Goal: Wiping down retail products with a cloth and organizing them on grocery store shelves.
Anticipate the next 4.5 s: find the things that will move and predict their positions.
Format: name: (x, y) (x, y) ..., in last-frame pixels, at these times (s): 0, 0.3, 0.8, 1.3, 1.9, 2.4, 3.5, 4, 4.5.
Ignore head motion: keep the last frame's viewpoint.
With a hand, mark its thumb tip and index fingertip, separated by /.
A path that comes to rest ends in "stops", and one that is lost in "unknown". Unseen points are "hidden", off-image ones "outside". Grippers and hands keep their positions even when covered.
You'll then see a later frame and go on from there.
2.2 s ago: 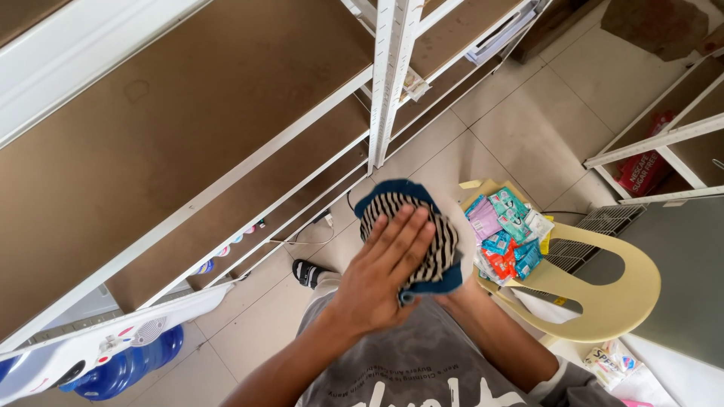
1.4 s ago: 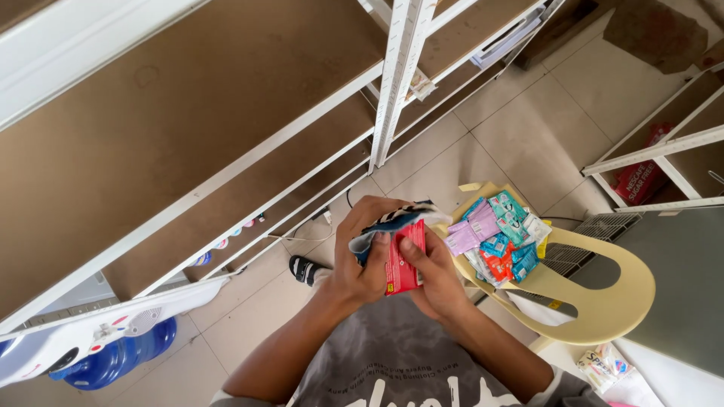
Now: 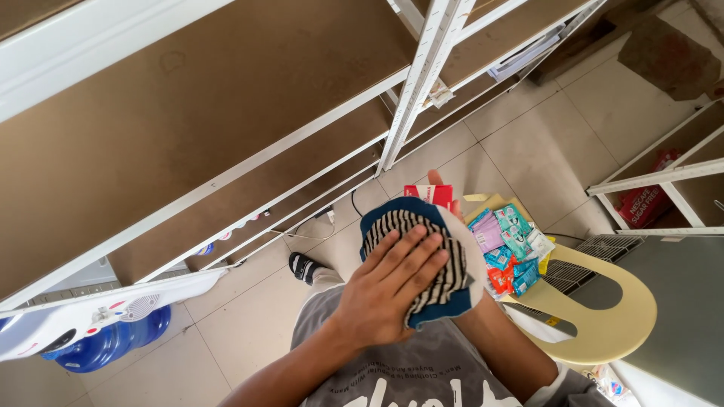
striped blue and grey cloth: (421, 258) (403, 232) (412, 237) (406, 234) (410, 255) (423, 233) (187, 249) (136, 250) (156, 247)
red Star Wax box: (429, 201) (430, 214) (433, 240) (438, 243) (424, 207) (443, 200) (224, 162) outside outside
left hand: (435, 309)/(445, 251) (421, 274)/(427, 223) (416, 262)/(413, 213) (411, 262)/(403, 209) (418, 297)/(433, 254) (454, 256)/(456, 214) (197, 244)/(185, 205) (141, 248)/(130, 230) (151, 219)/(173, 224)
right hand: (457, 201)/(435, 172) (445, 212)/(423, 183) (439, 223)/(426, 183) (451, 227)/(434, 190) (453, 204)/(422, 180) (447, 217)/(439, 181) (240, 208)/(245, 112) outside outside

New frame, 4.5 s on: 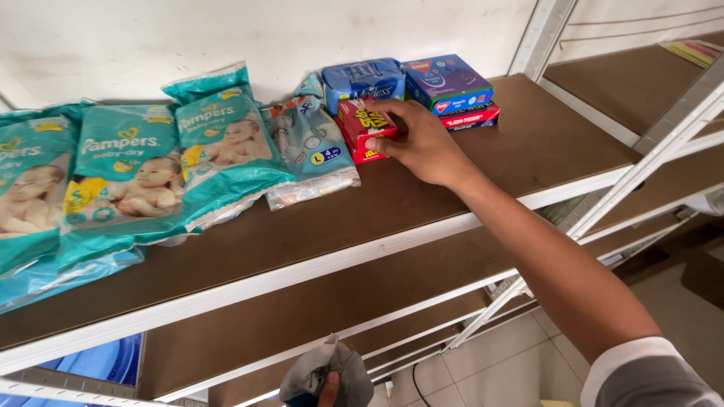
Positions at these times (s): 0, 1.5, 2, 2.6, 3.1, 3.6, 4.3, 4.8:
striped blue and grey cloth: (326, 376) outside outside (455, 406) outside outside outside outside
left hand: (327, 347)/(344, 356) outside outside outside/(457, 394) outside outside outside outside
right hand: (369, 144)/(370, 108) outside outside outside outside outside outside outside

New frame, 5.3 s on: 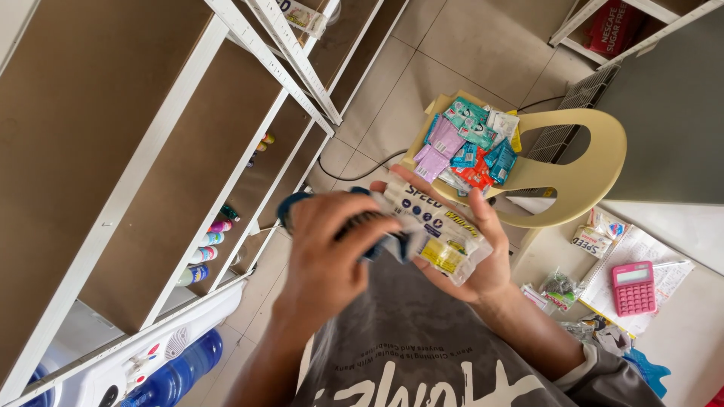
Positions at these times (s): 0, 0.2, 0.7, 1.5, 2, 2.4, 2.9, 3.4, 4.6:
striped blue and grey cloth: (348, 223) (345, 214) (358, 227) (354, 230) (359, 244) (359, 223) (356, 240) (347, 234) (354, 229)
white Speed detergent bar: (436, 230) (435, 235) (430, 240) (429, 261) (428, 270) (433, 252) (410, 238) (404, 239) (417, 254)
left hand: (365, 227)/(394, 220) (364, 220)/(383, 204) (393, 229)/(411, 226) (378, 238)/(403, 221) (387, 247)/(413, 232) (372, 238)/(390, 211) (362, 225)/(357, 205) (353, 233)/(353, 215) (348, 222)/(361, 209)
right hand: (479, 192)/(400, 168) (479, 196)/(393, 174) (478, 201)/(387, 183) (429, 236)/(381, 202) (420, 244)/(379, 208) (451, 220)/(392, 194) (432, 245)/(398, 189) (402, 253)/(396, 222) (426, 229)/(401, 209)

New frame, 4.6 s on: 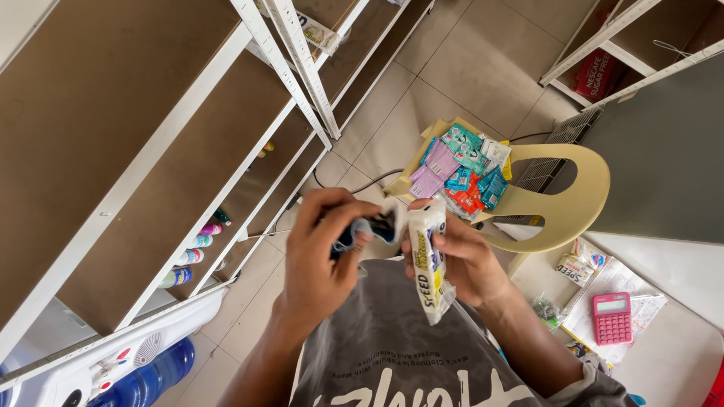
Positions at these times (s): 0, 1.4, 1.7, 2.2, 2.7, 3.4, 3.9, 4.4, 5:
striped blue and grey cloth: (371, 228) (367, 233) (399, 270) (362, 224) (341, 241) (279, 260) (290, 264) (299, 266) (269, 268)
white Speed detergent bar: (429, 259) (432, 267) (443, 258) (422, 258) (412, 272) (381, 277) (369, 262) (358, 240) (332, 239)
left hand: (366, 222)/(380, 210) (415, 245)/(426, 241) (442, 306)/(457, 303) (376, 230)/(404, 216) (364, 242)/(398, 230) (320, 280)/(340, 279) (334, 303)/(340, 296) (315, 276)/(328, 270) (300, 270)/(290, 268)
right hand: (435, 237)/(411, 216) (432, 232)/(411, 219) (449, 230)/(412, 209) (446, 222)/(400, 227) (429, 230)/(389, 230) (375, 253)/(361, 265) (366, 251)/(348, 245) (381, 208)/(346, 197) (351, 243)/(367, 210)

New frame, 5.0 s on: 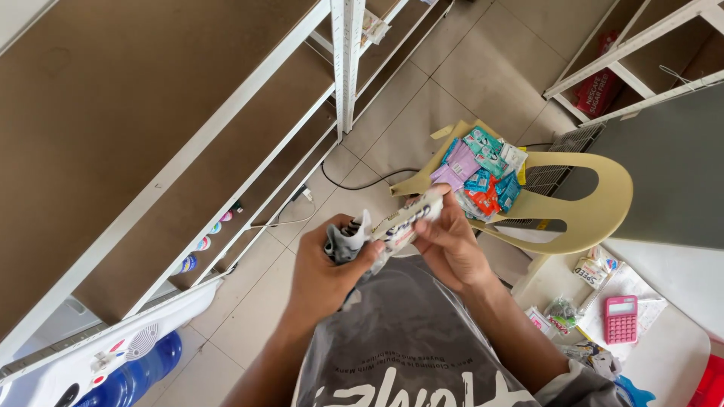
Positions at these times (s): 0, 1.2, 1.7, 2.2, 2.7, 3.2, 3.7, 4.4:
striped blue and grey cloth: (348, 243) (324, 258) (351, 268) (331, 263) (361, 263) (367, 227) (359, 256) (349, 248)
white Speed detergent bar: (407, 220) (364, 250) (379, 248) (367, 237) (400, 236) (401, 245) (405, 227) (370, 213)
left hand: (382, 247)/(370, 245) (344, 244)/(342, 231) (342, 285)/(357, 239) (362, 250)/(343, 235) (393, 264)/(382, 236) (378, 241)/(373, 204) (381, 268)/(403, 243) (385, 272)/(390, 242)
right hand: (420, 227)/(434, 197) (379, 267)/(383, 203) (387, 271)/(373, 231) (377, 251)/(367, 218) (407, 228)/(400, 208) (409, 251)/(379, 209) (424, 243)/(407, 199) (404, 185)/(369, 196)

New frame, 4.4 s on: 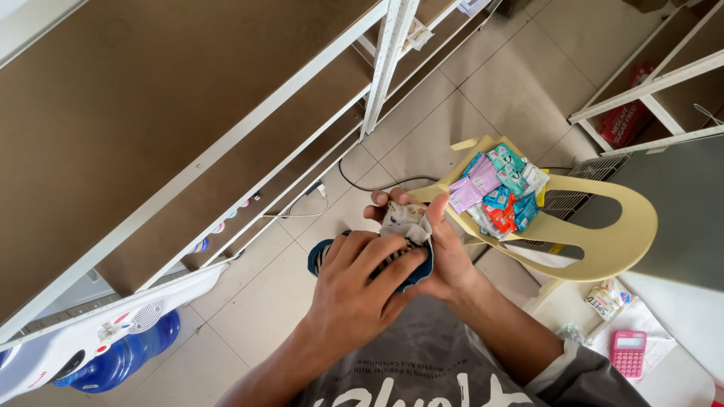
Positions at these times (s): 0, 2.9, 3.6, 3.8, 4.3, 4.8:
striped blue and grey cloth: (379, 256) (235, 251) (393, 202) (427, 207) (401, 214) (396, 221)
white Speed detergent bar: (407, 224) outside hidden hidden hidden hidden
white Speed detergent bar: (603, 301) (603, 301) (603, 301) (603, 301) (592, 278) (572, 277)
left hand: (412, 283)/(423, 255) (248, 257)/(238, 235) (393, 218)/(394, 185) (426, 221)/(430, 196) (402, 230)/(398, 205) (398, 236)/(393, 214)
right hand: (442, 200)/(404, 207) outside (542, 229)/(545, 218) (585, 255)/(590, 244) (581, 275)/(591, 277) (568, 280)/(590, 289)

